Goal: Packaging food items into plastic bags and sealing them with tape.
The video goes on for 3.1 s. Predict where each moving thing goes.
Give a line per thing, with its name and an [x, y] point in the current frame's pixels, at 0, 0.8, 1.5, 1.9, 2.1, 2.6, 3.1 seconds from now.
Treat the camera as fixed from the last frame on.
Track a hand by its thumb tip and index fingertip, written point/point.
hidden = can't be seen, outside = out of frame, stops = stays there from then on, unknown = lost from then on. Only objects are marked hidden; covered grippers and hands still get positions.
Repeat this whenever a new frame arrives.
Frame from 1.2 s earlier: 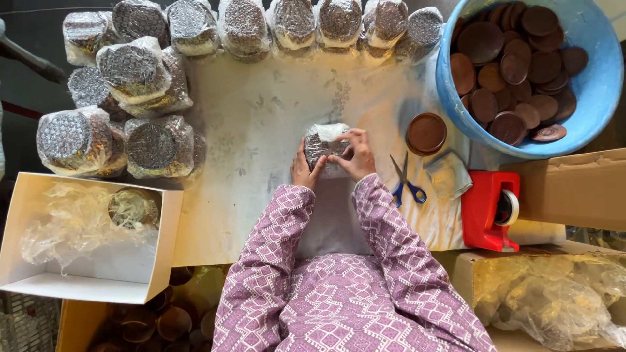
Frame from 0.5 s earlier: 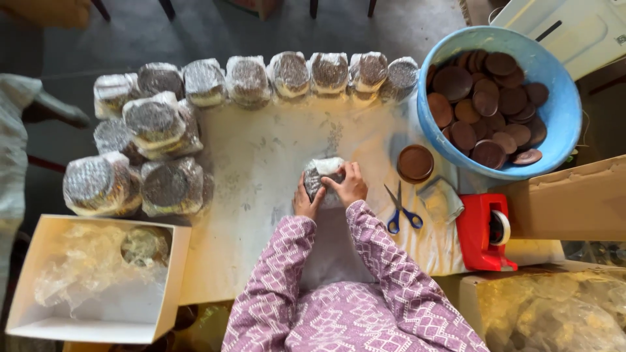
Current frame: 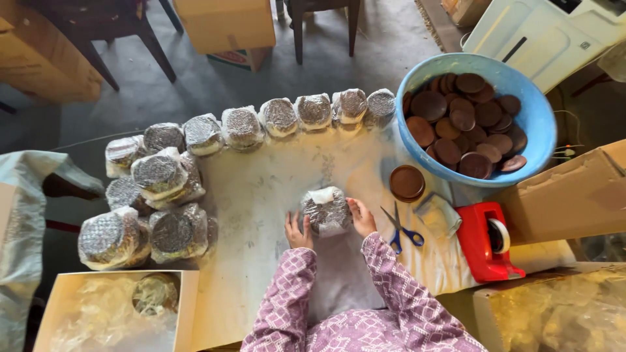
left hand: [310, 217]/[293, 207] [340, 251]/[347, 235] [315, 206]/[300, 194] [312, 207]/[291, 197] [305, 224]/[295, 219] [307, 210]/[302, 199] [331, 209]/[320, 192]
right hand: [352, 200]/[348, 198] [388, 194]/[368, 193] [316, 205]/[315, 188] [327, 195]/[333, 175] [337, 199]/[336, 188] [350, 196]/[354, 181] [333, 204]/[336, 187]

